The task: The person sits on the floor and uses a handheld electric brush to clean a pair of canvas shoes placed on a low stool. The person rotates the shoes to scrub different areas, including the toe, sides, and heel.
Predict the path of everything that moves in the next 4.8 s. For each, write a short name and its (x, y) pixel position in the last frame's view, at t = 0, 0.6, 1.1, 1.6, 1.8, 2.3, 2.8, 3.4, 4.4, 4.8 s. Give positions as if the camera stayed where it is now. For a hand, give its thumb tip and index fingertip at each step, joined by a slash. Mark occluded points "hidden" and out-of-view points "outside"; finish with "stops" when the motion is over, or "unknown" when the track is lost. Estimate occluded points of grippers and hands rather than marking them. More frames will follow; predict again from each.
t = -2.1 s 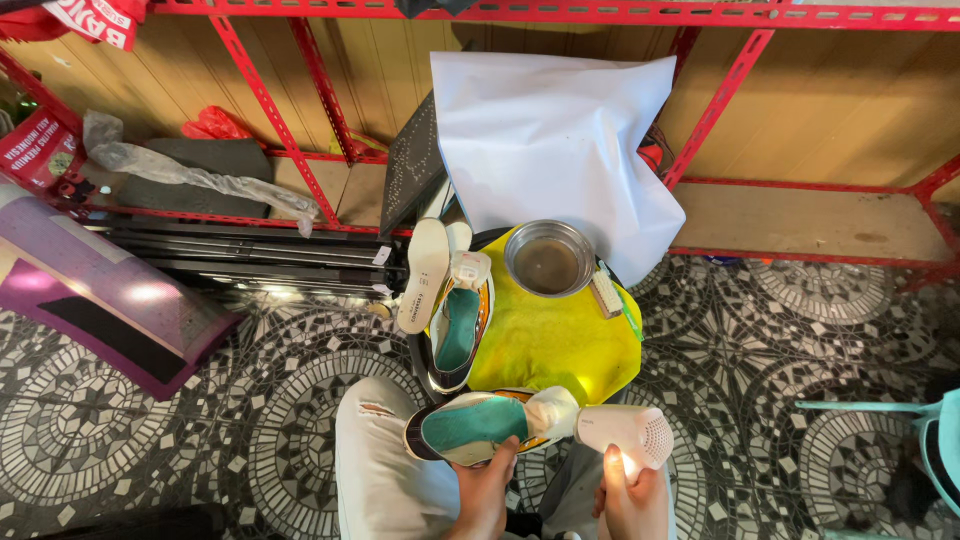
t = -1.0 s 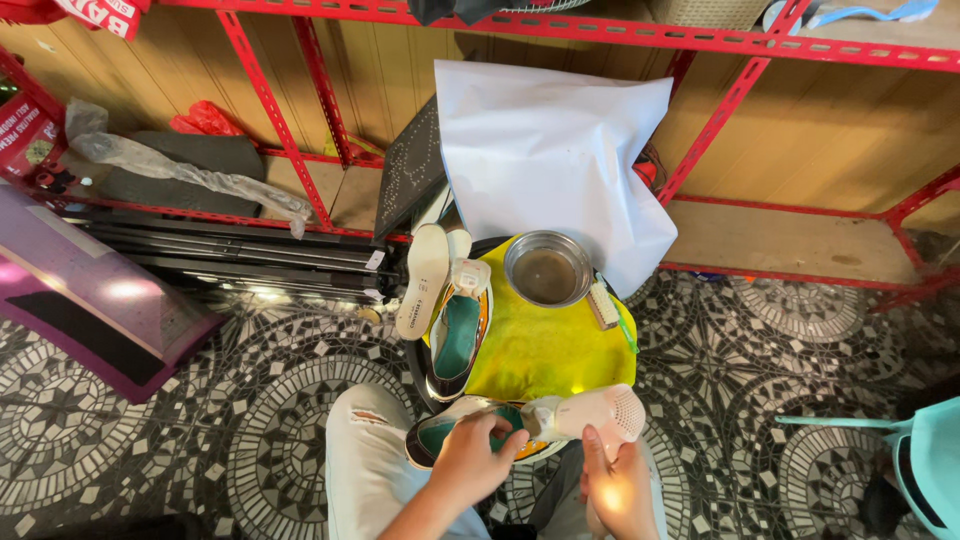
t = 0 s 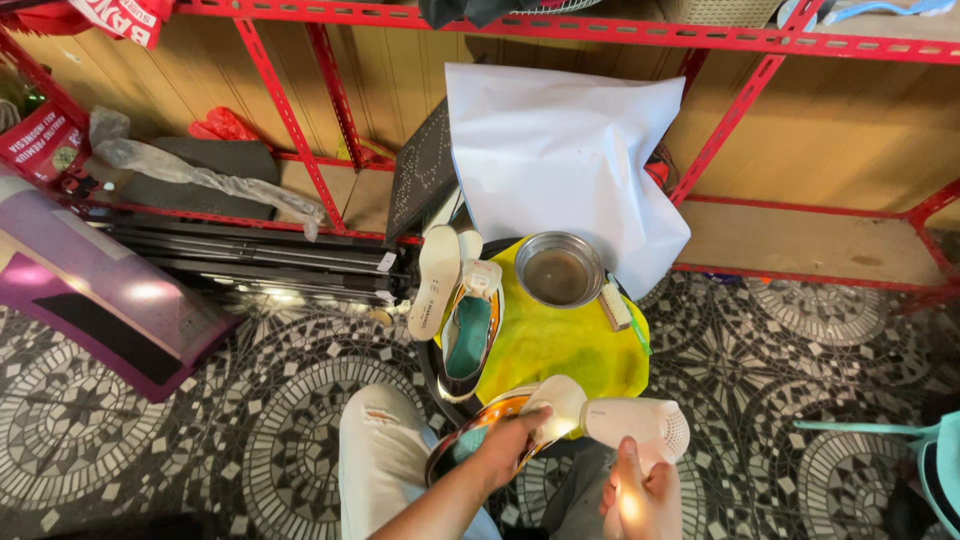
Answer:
flame-patterned canvas shoe: (495, 428) (500, 441) (500, 446) (502, 452) (499, 449) (498, 448) (498, 444) (494, 434) (497, 441) (498, 445)
white handheld hair dryer: (638, 429) (629, 412) (620, 420) (609, 420) (634, 412) (613, 412) (614, 433) (619, 442) (620, 446) (641, 430)
left hand: (550, 410)/(552, 414) (563, 412)/(558, 423) (539, 416)/(557, 428) (522, 430)/(535, 427) (529, 433)/(537, 442) (529, 428)/(555, 425) (513, 413)/(567, 429) (489, 397)/(560, 402) (496, 404)/(570, 433) (503, 407)/(569, 441)
right hand: (630, 440)/(626, 474) (608, 417)/(600, 459) (602, 435)/(598, 460) (595, 434)/(596, 443) (608, 423)/(603, 438) (593, 426)/(590, 431) (605, 450)/(602, 456) (609, 461)/(601, 492) (606, 468)/(603, 464) (622, 451)/(613, 494)

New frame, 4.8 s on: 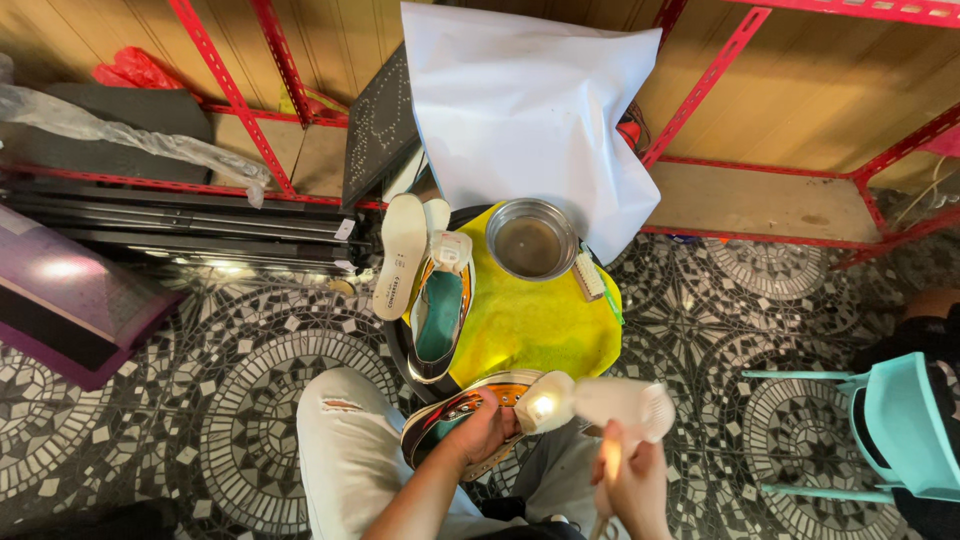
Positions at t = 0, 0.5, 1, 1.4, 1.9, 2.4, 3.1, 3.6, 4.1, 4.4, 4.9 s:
white handheld hair dryer: (626, 408) (594, 412) (612, 389) (577, 394) (621, 383) (638, 388) (629, 404) (643, 422) (620, 427) (628, 434) (632, 432)
left hand: (482, 385)/(548, 413) (487, 386)/(548, 411) (489, 388)/(548, 408) (486, 388)/(547, 409) (487, 387)/(546, 408) (486, 386)/(541, 398) (490, 384)/(549, 402) (550, 404)/(537, 404) (550, 405)/(535, 409) (560, 403)/(535, 406) (569, 399)/(549, 396)
right hand: (607, 430)/(599, 473) (580, 432)/(594, 418) (583, 407)/(598, 401) (568, 408)/(580, 405) (596, 397)/(598, 388) (610, 398)/(609, 413) (609, 417)/(606, 430) (619, 437)/(609, 465) (610, 445)/(605, 450) (615, 448)/(614, 445) (621, 446)/(621, 444)

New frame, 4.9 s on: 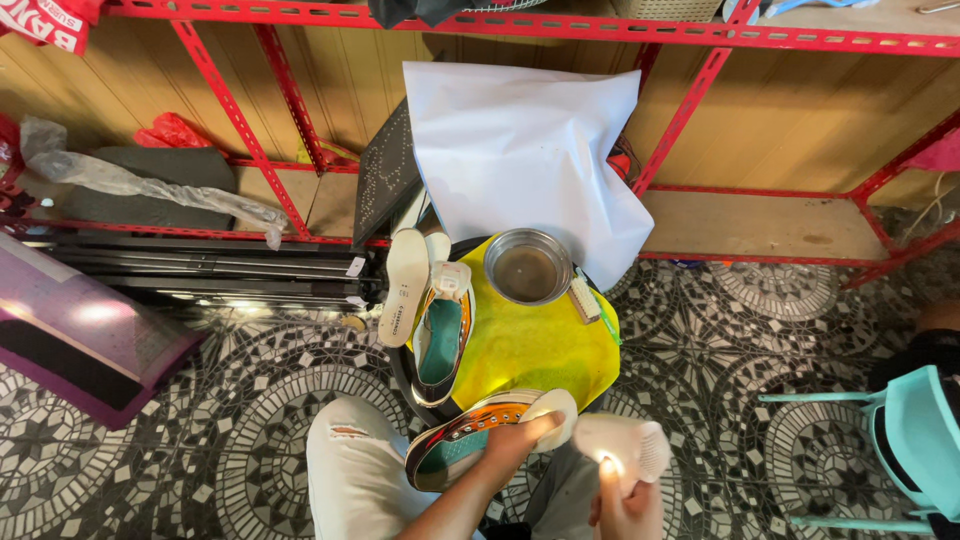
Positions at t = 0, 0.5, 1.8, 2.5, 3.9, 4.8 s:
white handheld hair dryer: (624, 447) (647, 442) (631, 442) (610, 451) (639, 448) (611, 430)
left hand: (560, 415)/(544, 416) (559, 410)/(538, 412) (535, 417)/(532, 421) (549, 431)/(533, 415) (513, 405)/(542, 412) (494, 404)/(544, 421)
right hand: (613, 460)/(614, 459) (623, 451)/(626, 444) (608, 458)/(603, 467) (600, 471)/(605, 476) (617, 460)/(608, 463) (589, 449)/(580, 494)

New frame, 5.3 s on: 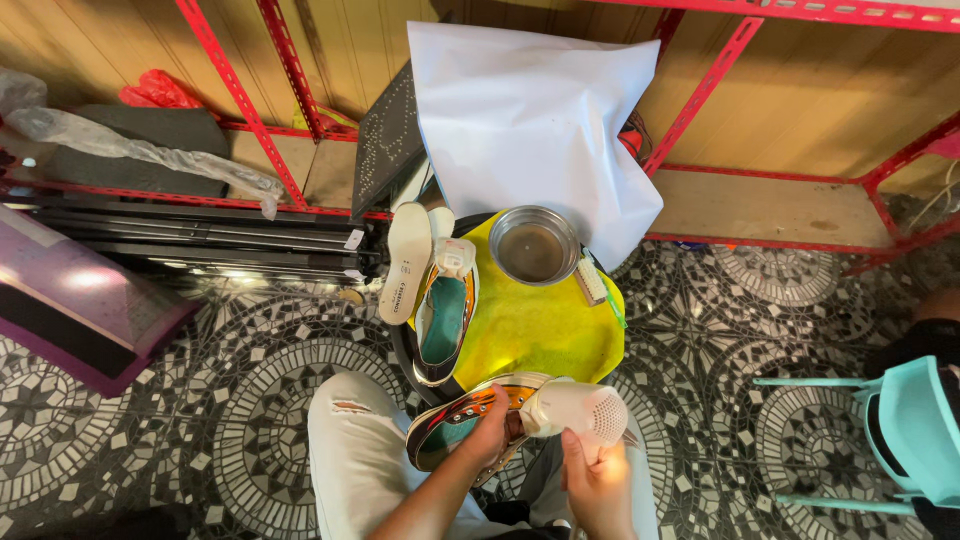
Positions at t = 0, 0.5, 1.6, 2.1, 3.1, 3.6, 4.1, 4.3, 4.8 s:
white handheld hair dryer: (583, 413) (632, 413) (607, 407) (625, 406) (614, 425) (659, 437) (634, 441) (639, 442) (670, 441)
left hand: (497, 384)/(549, 404) (499, 385)/(550, 404) (497, 387)/(551, 412) (498, 389)/(551, 413) (549, 416)/(538, 417) (548, 413)/(538, 409) (562, 412)/(537, 409) (570, 406)/(548, 402) (575, 409)/(543, 389)
right hand: (574, 431)/(577, 448) (605, 424)/(602, 429) (589, 425)/(594, 430) (603, 417)/(602, 418) (603, 445)/(597, 461) (632, 446)/(620, 460) (624, 454)/(618, 456) (630, 454)/(618, 464) (646, 445)/(631, 465)

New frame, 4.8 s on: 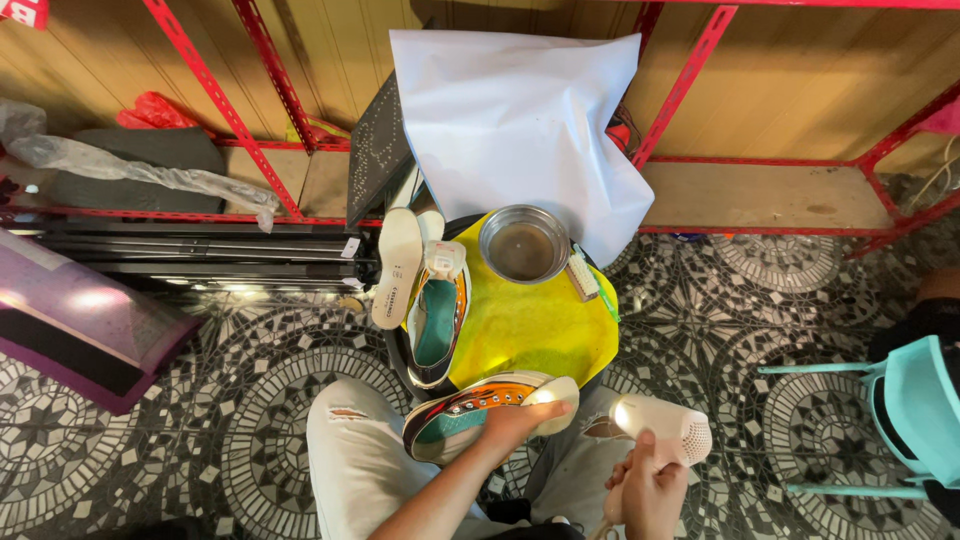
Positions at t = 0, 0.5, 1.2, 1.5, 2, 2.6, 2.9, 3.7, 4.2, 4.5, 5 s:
white handheld hair dryer: (663, 429) (628, 427) (655, 425) (640, 423) (609, 427) (603, 422) (601, 410) (618, 402) (609, 426) (626, 435) (643, 433)
left hand: (567, 403)/(537, 384) (566, 401)/(528, 405) (546, 406)/(535, 401) (536, 407)/(528, 401) (532, 401)/(526, 400) (502, 376)/(547, 397) (494, 377)/(550, 404) (483, 377)/(541, 391) stops
right hand: (639, 434)/(626, 455) (620, 440)/(610, 447) (633, 436)/(616, 462) (619, 437)/(604, 472) (605, 441)/(599, 446) (597, 443)/(593, 450) (592, 429)/(591, 435) (596, 424)/(590, 449) (602, 443)/(605, 432) (615, 445)/(616, 437) (623, 442)/(613, 452)

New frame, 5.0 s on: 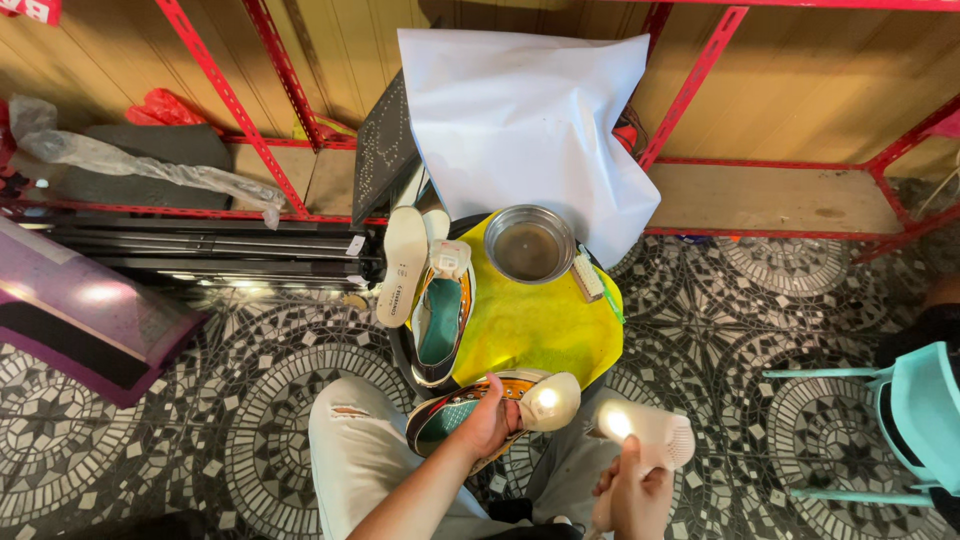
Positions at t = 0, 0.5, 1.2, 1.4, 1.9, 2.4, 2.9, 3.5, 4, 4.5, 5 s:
white handheld hair dryer: (646, 434) (615, 426) (618, 397) (584, 403) (627, 405) (632, 425) (617, 436) (609, 428) (621, 414) (600, 410) (610, 414)
left hand: (489, 372)/(550, 390) (489, 373)/(549, 389) (488, 373)/(541, 391) (486, 374)/(529, 401) (489, 375)/(543, 386) (485, 374)/(529, 415) (484, 372)/(522, 409) (485, 373)/(547, 395) (485, 374)/(533, 401) (484, 376)/(537, 398) (483, 374)/(539, 394)
right hand: (627, 442)/(617, 452) (610, 438)/(601, 466) (597, 409)/(582, 449) (579, 414)/(574, 445) (604, 413)/(590, 453) (615, 439)/(606, 448) (615, 447)/(602, 448) (604, 443)/(596, 462) (604, 424)/(593, 462) (591, 426)/(579, 458) (598, 434)/(590, 460)

